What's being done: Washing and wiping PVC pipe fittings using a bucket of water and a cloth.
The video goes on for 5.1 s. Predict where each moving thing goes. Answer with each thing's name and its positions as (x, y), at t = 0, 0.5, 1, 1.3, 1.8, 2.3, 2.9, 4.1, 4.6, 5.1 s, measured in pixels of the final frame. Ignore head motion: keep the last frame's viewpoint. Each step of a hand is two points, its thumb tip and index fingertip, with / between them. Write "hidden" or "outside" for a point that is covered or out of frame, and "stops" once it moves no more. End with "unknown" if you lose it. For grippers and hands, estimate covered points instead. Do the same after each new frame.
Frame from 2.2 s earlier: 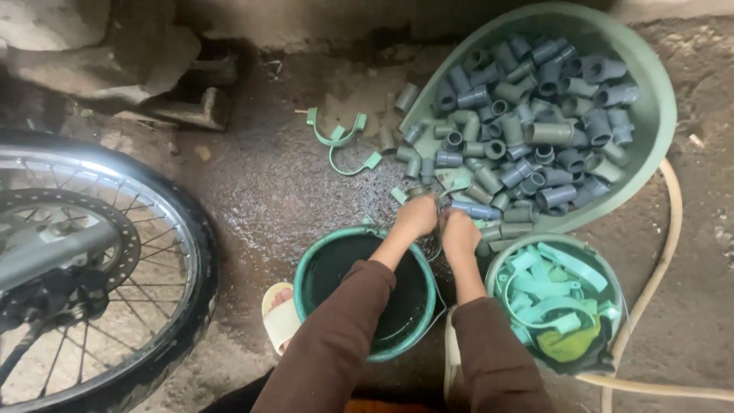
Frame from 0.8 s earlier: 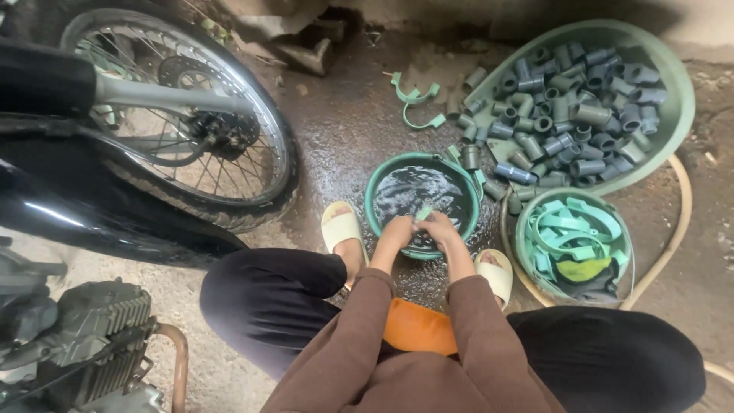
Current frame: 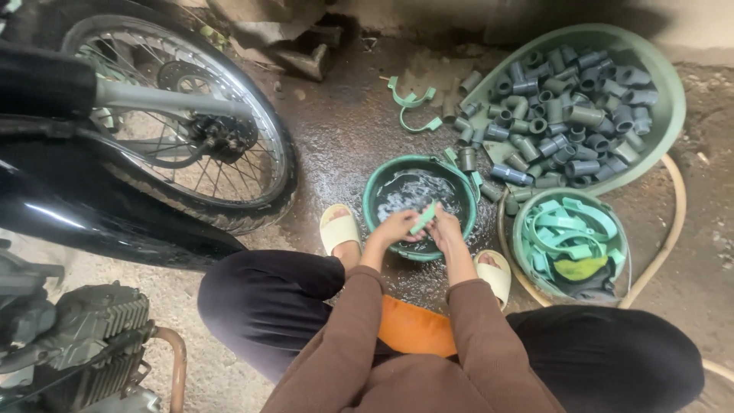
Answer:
mint green plastic pipe clamp: (424, 218) (421, 208) (431, 203) (419, 204) (414, 195) (409, 204) (409, 200) (422, 210) (425, 209) (428, 211)
left hand: (417, 218)/(422, 216) (416, 217)/(421, 221) (419, 225)/(426, 220) (412, 210)/(411, 211) (410, 205)/(417, 204) (410, 195)/(408, 201) (406, 203)/(409, 212) (424, 233)/(422, 225) (417, 228)/(418, 232) (409, 231)/(412, 235)
right hand: (435, 201)/(428, 207) (408, 215)/(411, 210) (423, 210)/(428, 213) (424, 205)/(418, 219) (411, 212)/(411, 218) (413, 206)/(412, 205) (415, 216)/(409, 210) (424, 212)/(423, 213) (410, 221)/(414, 206) (414, 219)/(419, 207)

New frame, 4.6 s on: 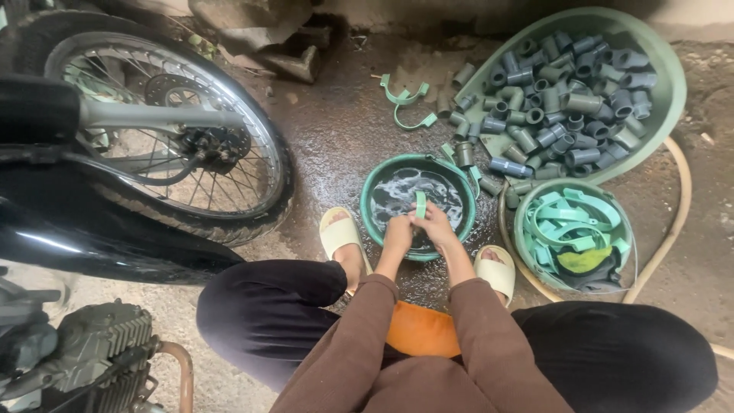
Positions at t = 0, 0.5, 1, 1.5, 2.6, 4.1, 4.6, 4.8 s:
mint green plastic pipe clamp: (421, 205) (425, 208) (424, 205) (420, 201) (402, 206) (402, 209) (405, 206) (410, 201)
left hand: (414, 226)/(416, 229) (407, 229)/(410, 232) (414, 226)/(414, 220) (409, 217)/(409, 198) (410, 199)/(410, 211) (403, 199)/(396, 186) (392, 184)/(389, 186) (404, 193)/(400, 186)
right hand: (406, 219)/(410, 203) (411, 217)/(416, 204) (412, 214)/(417, 202) (414, 204)/(416, 205) (402, 229)/(398, 215) (413, 229)/(406, 219) (414, 220)/(410, 211) (424, 219)/(417, 210)

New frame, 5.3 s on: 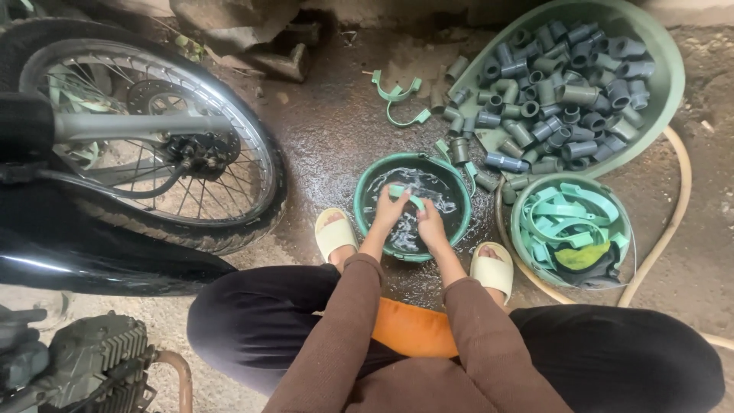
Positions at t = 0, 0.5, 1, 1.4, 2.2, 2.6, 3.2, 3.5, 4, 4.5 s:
mint green plastic pipe clamp: (409, 196) (403, 210) (395, 206) (396, 215) (396, 202) (403, 213) (396, 207) (409, 200) stops
left hand: (413, 190)/(400, 182) (397, 192)/(402, 199) (396, 190)/(391, 197) (387, 183)/(390, 186) (392, 185)/(400, 186) (396, 193)/(389, 198) (391, 185)/(392, 184) (402, 187)/(402, 182) (391, 185)/(395, 196) (398, 188)/(398, 190)
right hand: (424, 211)/(415, 202) (400, 214)/(402, 214) (402, 225)/(396, 210) (401, 226)/(395, 216) (398, 220)/(395, 219) (396, 220)/(399, 212) (404, 217)/(401, 216) (422, 203)/(412, 213) (415, 207)/(409, 191) (413, 206)/(408, 194)

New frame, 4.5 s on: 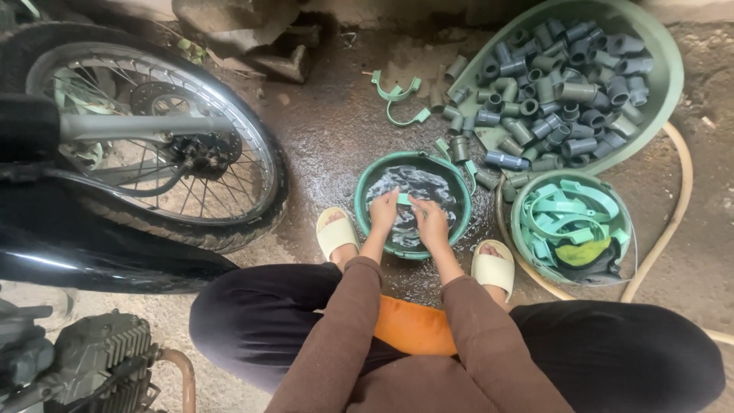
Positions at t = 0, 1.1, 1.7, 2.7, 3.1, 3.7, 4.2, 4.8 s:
mint green plastic pipe clamp: (405, 200) (415, 187) (413, 190) (428, 179) (438, 183) (481, 187) (514, 195) (465, 179)
yellow-green and black cloth: (587, 260) (587, 260) (587, 260) (587, 260) (587, 260) (587, 260) (592, 254) (724, 255)
left hand: (398, 190)/(398, 192) (402, 200)/(397, 213) (400, 199)/(394, 205) (415, 188)/(412, 168) (408, 190)/(398, 182) (492, 206)/(488, 200) (523, 214)/(520, 209) (464, 203)/(476, 203)
right hand: (414, 207)/(408, 196) (426, 206)/(433, 194) (423, 208)/(432, 208) (426, 207)/(436, 196) (432, 212)/(445, 197) (516, 227)/(531, 210) (587, 258)/(597, 258) outside

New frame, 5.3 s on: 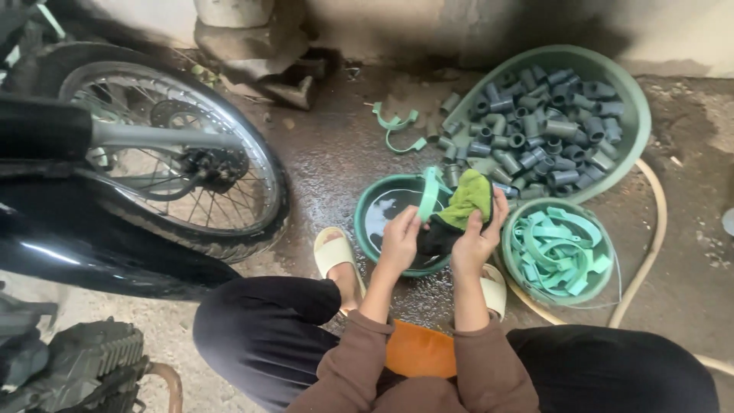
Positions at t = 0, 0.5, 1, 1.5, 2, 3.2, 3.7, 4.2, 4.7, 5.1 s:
mint green plastic pipe clamp: (430, 193) (433, 194) (440, 207) (441, 216) (468, 210) (464, 191) (461, 191) (453, 190) (414, 168) (407, 165)
yellow-green and black cloth: (460, 211) (428, 216) (487, 216) (463, 227) (457, 240) (442, 225) (442, 232) (452, 229) (427, 214) (429, 212)
left hand: (417, 215)/(429, 222) (416, 225)/(429, 225) (409, 224)/(424, 239) (413, 224)/(426, 237) (434, 221)/(454, 230) (418, 212)/(419, 194) (416, 214)/(425, 211) (433, 220)/(427, 213) (405, 214)/(413, 206) (406, 211)/(412, 204)
right hand: (480, 208)/(491, 192) (413, 236)/(414, 218) (531, 211)/(512, 193) (454, 211)/(458, 200) (492, 208)/(497, 195) (481, 214)/(499, 205) (477, 208)/(490, 214) (467, 216)/(479, 197) (410, 228)/(423, 223) (424, 225)/(430, 223)

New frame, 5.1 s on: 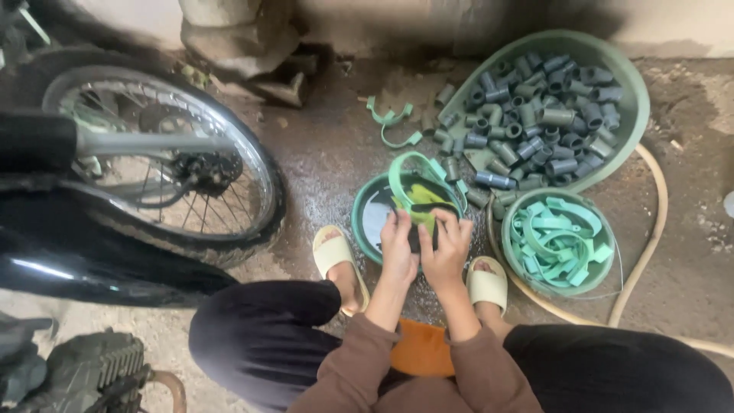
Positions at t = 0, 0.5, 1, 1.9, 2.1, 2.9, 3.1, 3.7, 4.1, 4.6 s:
mint green plastic pipe clamp: (401, 162) (394, 165) (382, 170) (418, 193) (426, 188) (377, 186) (392, 184) (437, 183) (444, 196) (443, 221)
yellow-green and black cloth: (424, 210) (425, 217) (422, 215) (435, 237) (444, 240) (417, 232) (424, 229) (440, 220) (436, 239) (442, 239)
left hand: (401, 210)/(408, 202) (391, 214)/(397, 207) (396, 203)/(392, 189) (429, 229)/(428, 247) (430, 227)/(444, 235) (405, 207)/(422, 202) (401, 206)/(421, 203) (423, 219)/(440, 222) (415, 224)/(434, 239) (419, 225)/(427, 250)
right hand: (421, 224)/(426, 221) (428, 231)/(431, 227) (424, 236)/(425, 222) (439, 239)/(440, 226) (458, 231)/(446, 226) (431, 260)/(425, 241) (426, 244)/(425, 231) (439, 221)/(449, 214) (447, 252)/(433, 222) (480, 217)/(471, 195)

